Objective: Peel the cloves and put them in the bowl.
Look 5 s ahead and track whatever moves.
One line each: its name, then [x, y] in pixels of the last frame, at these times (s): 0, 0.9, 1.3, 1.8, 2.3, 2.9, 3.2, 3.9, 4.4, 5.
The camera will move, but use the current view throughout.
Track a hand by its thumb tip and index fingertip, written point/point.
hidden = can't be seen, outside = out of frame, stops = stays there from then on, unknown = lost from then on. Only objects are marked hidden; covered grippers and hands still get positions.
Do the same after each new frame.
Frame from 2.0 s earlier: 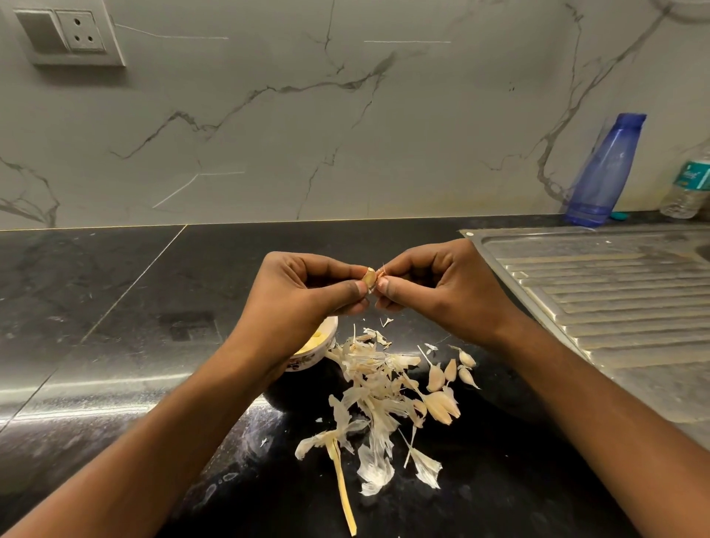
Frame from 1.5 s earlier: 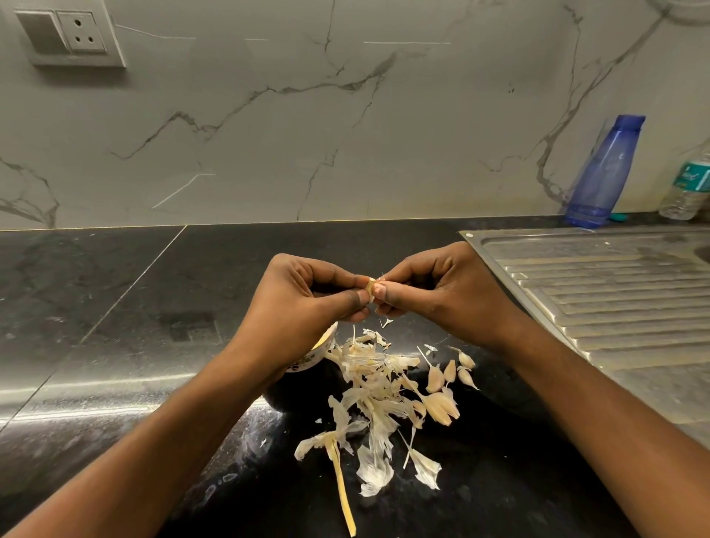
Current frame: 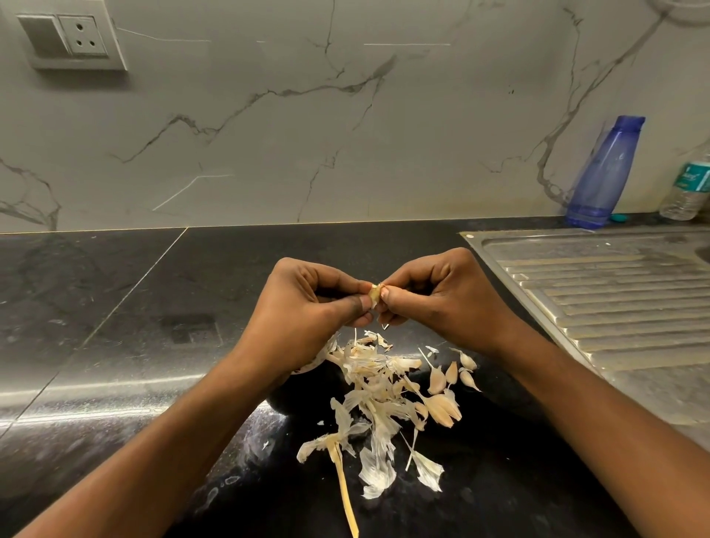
small garlic clove: [375, 294] [380, 288] [373, 281] [375, 291] [376, 281] [374, 280] [374, 280] [374, 268] stops
left hand: [362, 305]/[369, 293] [367, 300]/[375, 281] [363, 294]/[369, 275] [367, 301]/[374, 284] [371, 300]/[373, 276] [365, 293]/[372, 279] [365, 292]/[371, 280] [357, 283]/[371, 274] [366, 290]/[371, 264] [366, 285]/[371, 265]
right hand: [384, 292]/[379, 292] [393, 275]/[388, 279] [386, 288]/[380, 284] [385, 291]/[382, 293] [386, 281]/[384, 280] [390, 283]/[383, 277] [388, 284]/[380, 278] [391, 272]/[388, 275] [389, 275]/[386, 276] [404, 301]/[402, 295]

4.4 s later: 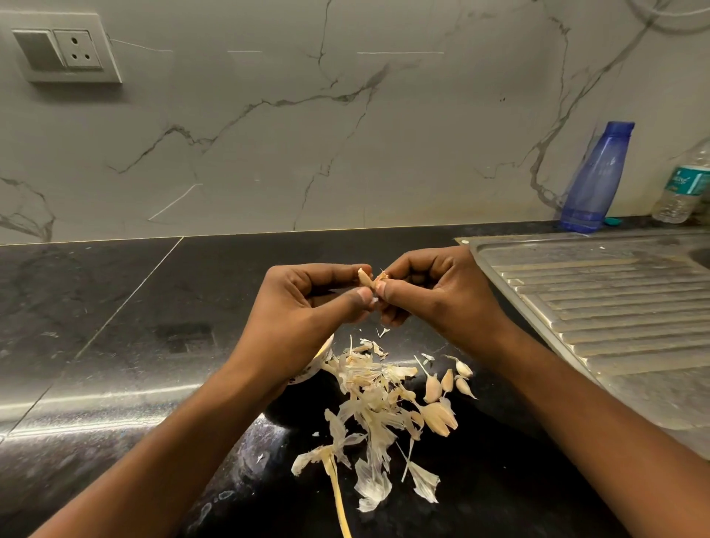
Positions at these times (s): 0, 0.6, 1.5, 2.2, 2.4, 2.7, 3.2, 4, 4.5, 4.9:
small garlic clove: [366, 280] [363, 275] [373, 288] [377, 295] [376, 293] [377, 293] [377, 289] [374, 285] stops
left hand: [359, 299]/[365, 272] [359, 293]/[364, 274] [369, 302]/[381, 286] [369, 307]/[383, 291] [368, 304]/[383, 287] [369, 305]/[382, 290] [367, 304]/[380, 287] stops
right hand: [383, 283]/[380, 285] [399, 309]/[396, 303] [388, 296]/[379, 293] [392, 297]/[382, 296] [393, 296]/[383, 296] [391, 293]/[382, 293] [391, 287]/[382, 288] stops

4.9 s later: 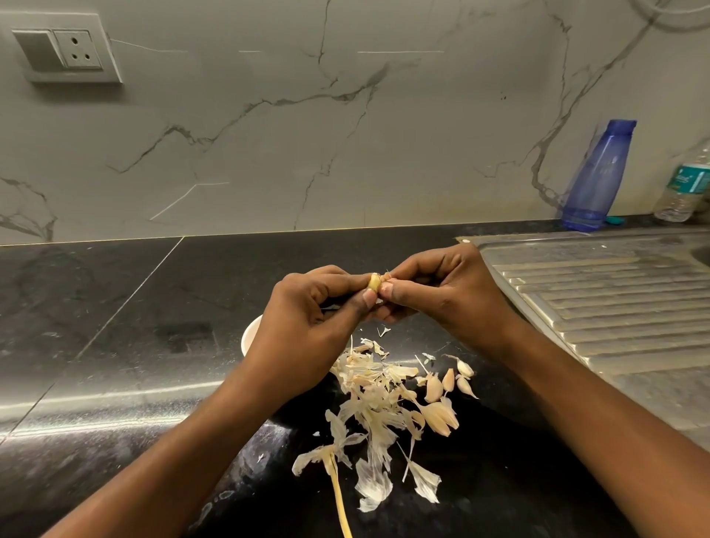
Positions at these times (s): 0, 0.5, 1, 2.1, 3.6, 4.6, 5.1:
small garlic clove: [375, 283] [370, 285] [369, 289] [356, 273] [372, 283] [373, 294] [378, 301]
left hand: [367, 298]/[380, 282] [373, 300]/[384, 286] [358, 296]/[373, 286] [344, 279]/[356, 265] [353, 287]/[369, 275] [362, 304]/[366, 292] [364, 311]/[370, 299]
right hand: [389, 286]/[382, 282] [380, 290]/[377, 286] [381, 289]/[377, 287] [398, 285]/[396, 288] [399, 288]/[399, 291] [385, 297]/[379, 289] [389, 296]/[384, 297]

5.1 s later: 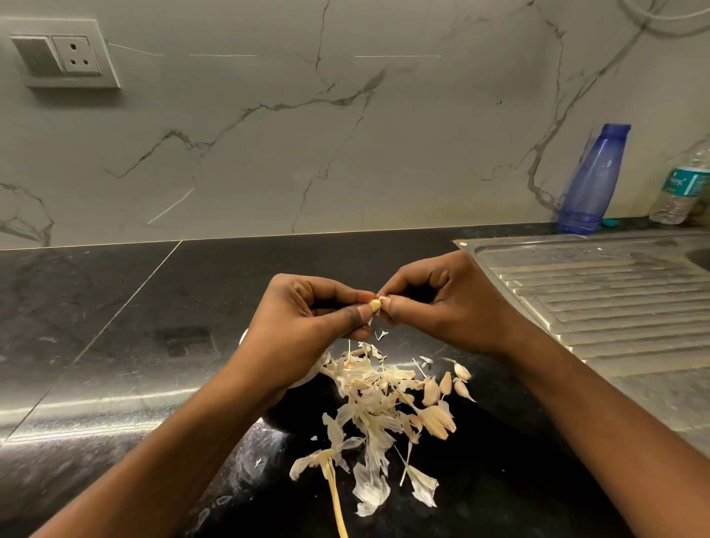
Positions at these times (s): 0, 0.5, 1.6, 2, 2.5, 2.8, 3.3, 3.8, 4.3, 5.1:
small garlic clove: [375, 305] [371, 302] [371, 287] [367, 297] [370, 307] [366, 299] [366, 301] [366, 303] [365, 300] [368, 293]
left hand: [361, 315]/[367, 303] [361, 310]/[368, 293] [360, 303]/[360, 284] [357, 305]/[361, 291] [359, 315]/[365, 300] [355, 308]/[361, 293] [356, 308]/[361, 294] [355, 310]/[360, 296] [356, 309]/[359, 295] [355, 306]/[356, 288]

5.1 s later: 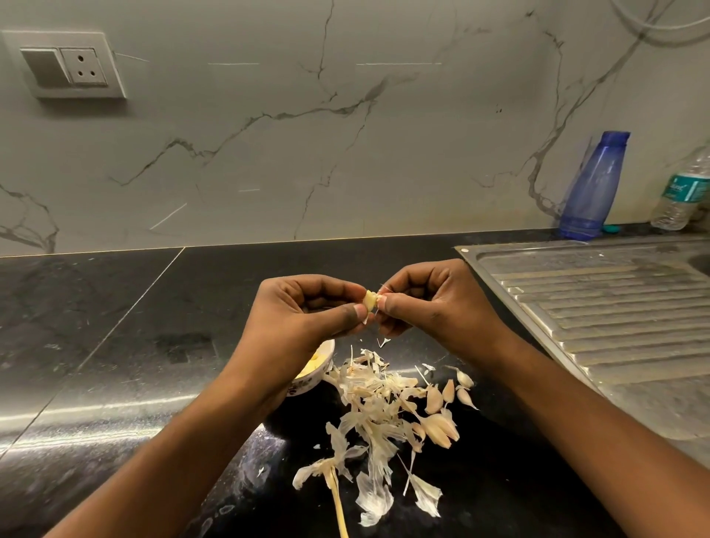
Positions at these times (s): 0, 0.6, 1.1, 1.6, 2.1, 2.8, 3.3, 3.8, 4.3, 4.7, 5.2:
small garlic clove: [371, 301] [363, 299] [301, 312] [294, 336] hidden hidden hidden hidden hidden hidden hidden
plump unpeeled garlic clove: [434, 399] [434, 399] [434, 399] [434, 399] [434, 399] [418, 377] [385, 305] [375, 304] [369, 303] [371, 314] [367, 315]
left hand: [357, 314]/[359, 295] [363, 315]/[364, 291] [302, 303]/[306, 298] [301, 320]/[293, 326] [372, 335]/[371, 337] [383, 345]/[387, 348] [374, 326]/[375, 309] [364, 318]/[366, 298] [366, 315]/[364, 298] [371, 328]/[368, 312] [367, 324]/[369, 310]
right hand: [383, 299]/[380, 298] [385, 298]/[380, 297] [389, 316]/[385, 312] [381, 322]/[373, 333] [435, 380]/[415, 371] [424, 379]/[403, 371] [406, 313]/[390, 296] [395, 308]/[379, 301] [391, 307]/[381, 306] [391, 319]/[379, 314] [379, 316]/[372, 314]

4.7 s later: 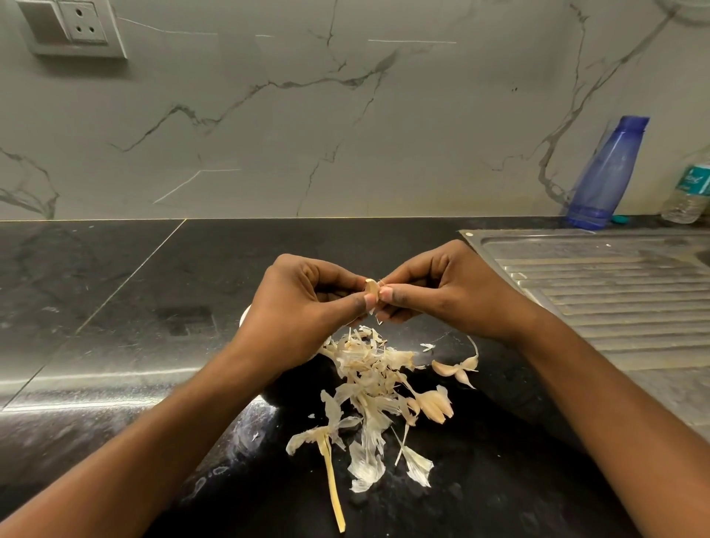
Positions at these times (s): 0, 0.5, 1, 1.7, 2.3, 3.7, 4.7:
left hand: [371, 302]/[369, 286] [367, 298]/[369, 284] [365, 287]/[366, 272] [364, 288]/[365, 274] [366, 290]/[368, 278] [366, 293]/[369, 264] [369, 298]/[369, 269]
right hand: [392, 295]/[379, 289] [379, 291]/[373, 290] [390, 287]/[375, 279] [388, 287]/[375, 281] [383, 282]/[374, 280] [399, 272]/[397, 272] [387, 282]/[387, 281]

